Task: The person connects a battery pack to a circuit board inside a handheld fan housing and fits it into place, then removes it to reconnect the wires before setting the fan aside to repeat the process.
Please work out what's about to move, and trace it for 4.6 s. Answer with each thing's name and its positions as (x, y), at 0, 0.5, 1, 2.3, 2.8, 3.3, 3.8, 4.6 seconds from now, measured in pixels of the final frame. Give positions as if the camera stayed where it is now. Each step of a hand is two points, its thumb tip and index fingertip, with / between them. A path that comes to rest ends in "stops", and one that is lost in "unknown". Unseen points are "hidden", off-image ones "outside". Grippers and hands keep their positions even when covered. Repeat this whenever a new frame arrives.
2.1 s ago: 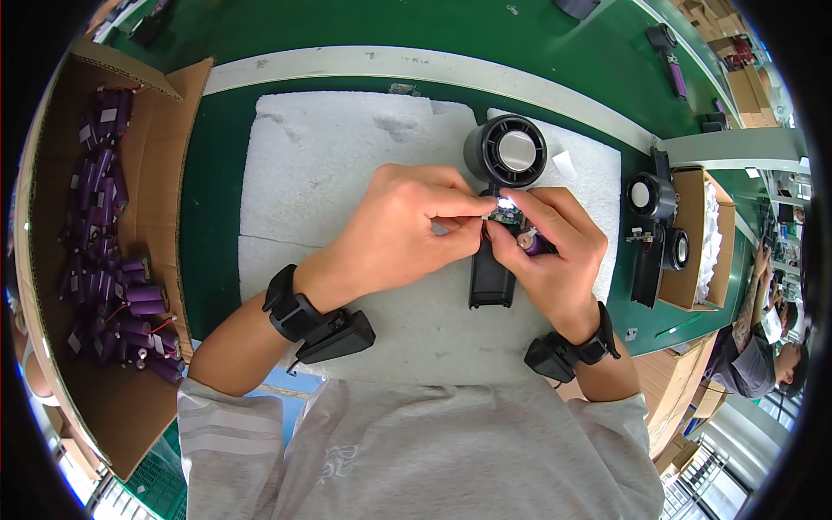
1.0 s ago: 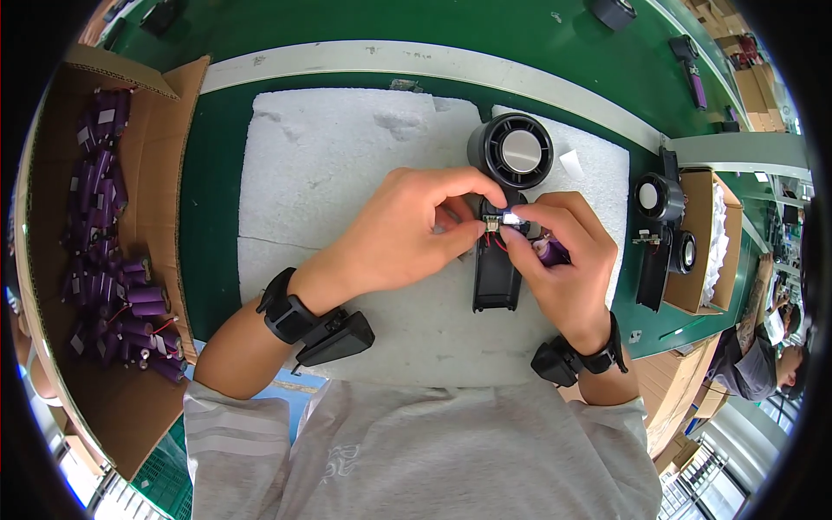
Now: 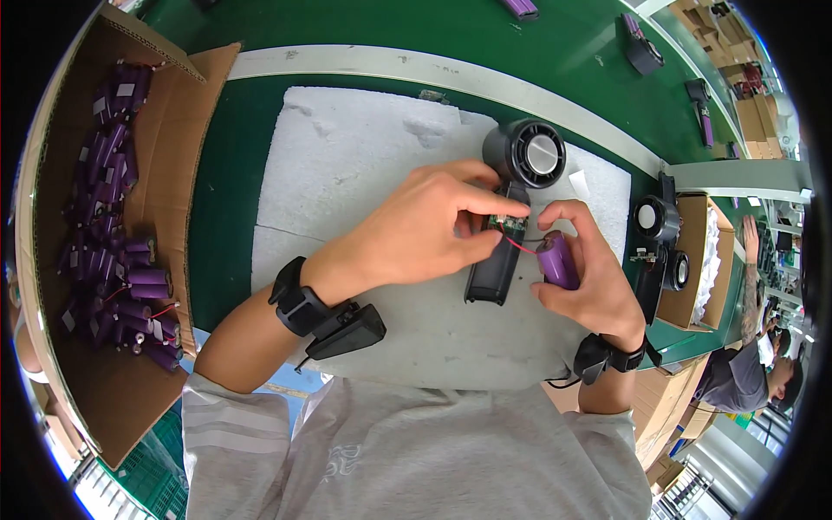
black handheld fan housing: (512, 201) (504, 186) (502, 188) (500, 186) (503, 187) (500, 187) stops
purple battery pack: (558, 261) (547, 238) (545, 236) (542, 239) (536, 236) (538, 239) (533, 236) (525, 293)
small green circuit board: (508, 221) (499, 204) (496, 207) (501, 206) (502, 205) (503, 204) (501, 201) (497, 200)
left hand: (484, 230)/(524, 213) (480, 222)/(508, 199) (476, 222)/(505, 201) (481, 219)/(512, 198) (485, 220)/(514, 197) (488, 219)/(514, 196) stops
right hand: (538, 288)/(541, 227) (564, 230)/(573, 214) (545, 254)/(547, 247) (581, 226)/(593, 219) (550, 245)/(562, 237) (562, 234)/(568, 230) (558, 235)/(564, 228) (538, 302)/(530, 216)

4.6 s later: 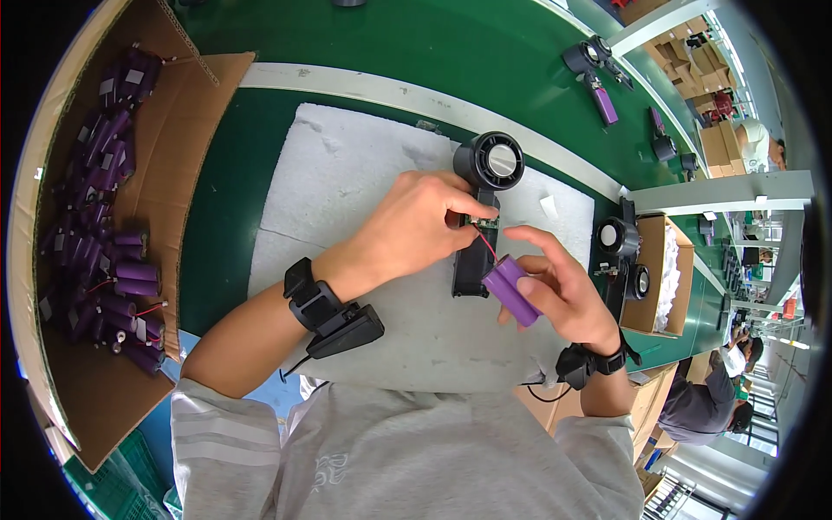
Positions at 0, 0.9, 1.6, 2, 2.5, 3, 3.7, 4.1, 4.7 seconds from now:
black handheld fan housing: (484, 203) (481, 193) (485, 193) (493, 189) (515, 193) (630, 85) stops
purple battery pack: (512, 290) (482, 270) (479, 254) (484, 245) (502, 258) (632, 106) stops
black handheld fan housing: (610, 60) (610, 60) (610, 60) (610, 60) (610, 60) (629, 60) (638, 60) (538, 181) (522, 237)
small green circuit board: (480, 220) hidden hidden hidden (477, 218) hidden hidden hidden (505, 272)
left hand: (470, 234)/(493, 212) (479, 228)/(490, 217) (467, 257)/(492, 219) (469, 260)/(492, 219) (459, 250)/(482, 210) (435, 185)/(441, 173) (432, 170)/(434, 165) (448, 154)/(445, 150) (151, 115)/(132, 101)
right hand: (516, 309)/(508, 234) (481, 309)/(491, 241) (468, 310)/(487, 277) (464, 304)/(485, 245) (465, 294)/(477, 231) (613, 72)/(627, 65) (629, 52)/(640, 54) (509, 143)/(536, 141) (526, 233)/(543, 193)

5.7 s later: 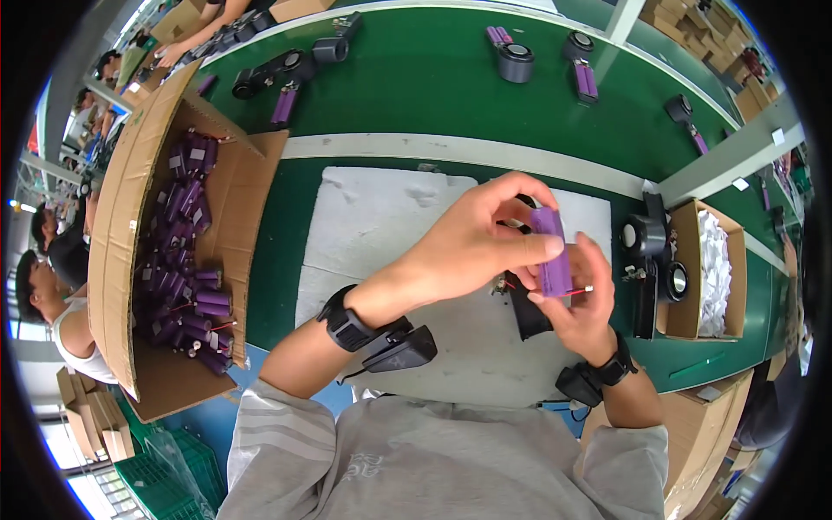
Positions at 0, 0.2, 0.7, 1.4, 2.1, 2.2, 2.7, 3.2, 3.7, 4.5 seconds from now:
purple battery pack: (551, 252) (548, 257) (555, 254) (569, 282) (522, 301) (522, 301) (517, 316) (541, 298) stops
small green circuit board: (501, 286) (500, 284) (499, 279) (490, 270) (490, 262) (492, 261) (482, 270) (476, 260) (490, 256) (490, 257)
left hand: (561, 236)/(553, 222) (544, 257)/(532, 244) (503, 294)/(503, 266) (487, 293)/(498, 264) (471, 281)/(494, 279) (473, 284)/(495, 282) (496, 291)/(501, 279) (497, 271)/(493, 278) (493, 281)/(496, 281) (491, 286)/(502, 278)
right hand: (534, 283)/(558, 239) (548, 290)/(561, 244) (578, 226)/(561, 206) (526, 289)/(543, 225) (510, 295)/(504, 238) (511, 295)/(504, 238) (509, 306)/(497, 251) (516, 296)/(512, 270) (516, 287)/(514, 275) (512, 283)/(511, 273)

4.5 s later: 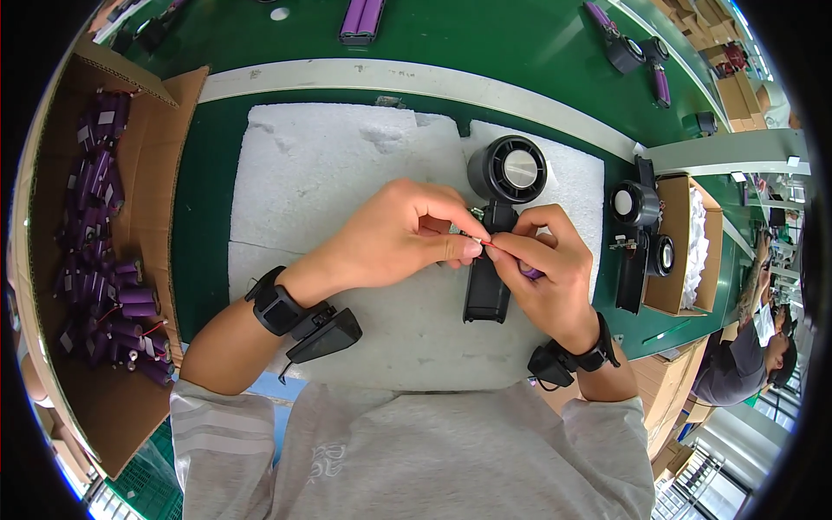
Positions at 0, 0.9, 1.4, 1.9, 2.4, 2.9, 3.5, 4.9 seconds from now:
purple battery pack: (530, 268) (530, 275) (527, 278) (524, 281) (520, 281) (512, 294) stops
small green circuit board: (473, 221) (474, 234) (479, 230) (480, 230) (480, 231) (495, 230) (500, 229) (492, 231)
left hand: (473, 255)/(485, 245) (466, 260)/(485, 229) (472, 253)/(486, 223) (475, 255)/(489, 224) (472, 252)/(495, 221) (466, 246)/(503, 217) (468, 250)/(490, 221) (467, 243)/(495, 217)
right hand: (493, 249)/(495, 239) (495, 257)/(490, 244) (496, 256)/(493, 244) (503, 259)/(499, 247) (489, 263)/(488, 249) (494, 247)/(508, 215) (496, 246)/(511, 210) (499, 244)/(506, 225)

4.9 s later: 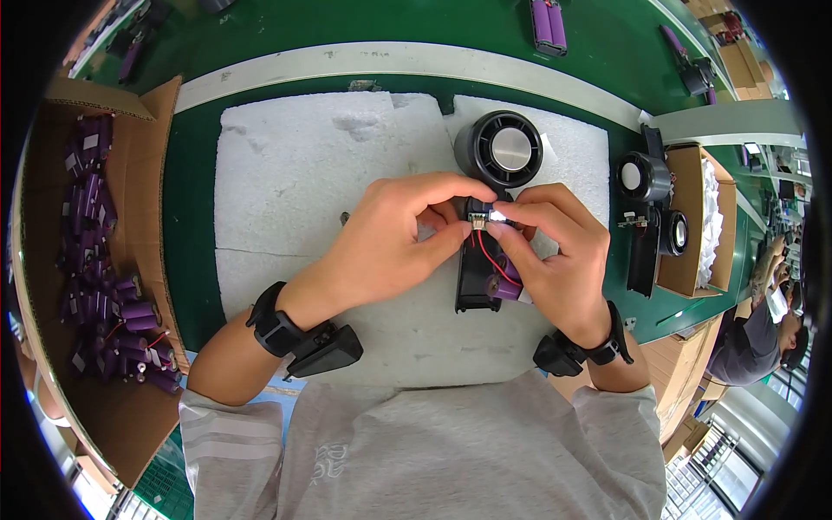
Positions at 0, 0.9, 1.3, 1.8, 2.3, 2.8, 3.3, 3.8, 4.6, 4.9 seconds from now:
black handheld fan housing: (490, 199) (493, 205) (495, 202) (493, 206) (490, 205) (490, 205) (491, 205) (480, 203) (474, 191) (437, 158)
pair of black fan housings: hidden hidden outside outside outside outside (568, 47) (618, 164) (624, 177) (624, 177)
small green circuit board: (486, 214) (498, 217) (500, 216) hidden hidden hidden hidden (482, 220) (472, 205) (441, 174)
left hand: (459, 230)/(488, 199) (458, 227)/(501, 216) (477, 229)/(500, 219) (490, 231)/(506, 221) (487, 229)/(506, 219) (490, 227)/(508, 216) (487, 226)/(503, 217) (464, 232)/(489, 220) (448, 221)/(479, 199) (426, 192)/(449, 161)
right hand: (495, 228)/(501, 208) (504, 237)/(519, 223) (610, 12)/(612, 13) outside outside outside (574, 56)/(578, 31) (616, 183)/(645, 150) outside (502, 305)/(501, 275)

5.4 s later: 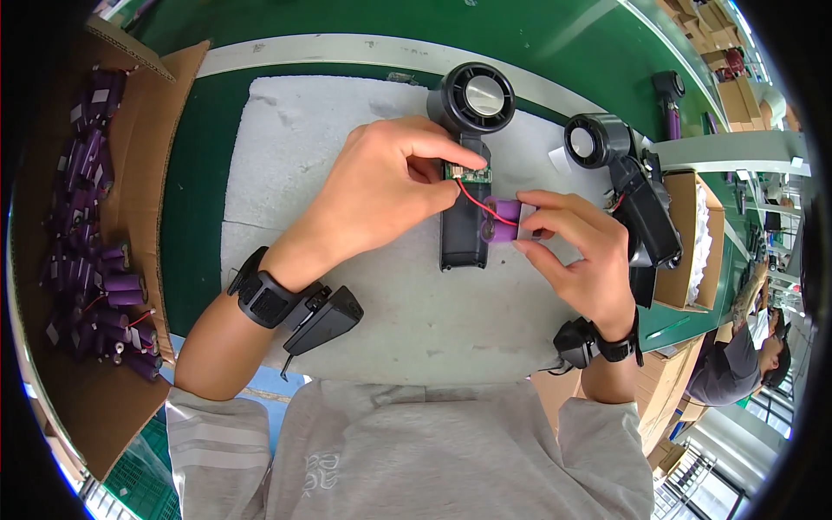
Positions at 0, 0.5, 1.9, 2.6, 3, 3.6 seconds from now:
purple battery pack: (511, 221) (506, 227) (508, 233) (501, 237) (518, 271) (509, 276)
left hand: (445, 189)/(474, 165) (446, 192)/(479, 167) (447, 191)/(480, 168) (442, 198)/(476, 169) (452, 203)/(479, 173) (462, 202)/(488, 176)
right hand: (528, 244)/(534, 221) (525, 247)/(531, 235) (541, 244)/(545, 237) (497, 262)/(501, 216) (520, 279)/(512, 209) (508, 315)/(502, 226)

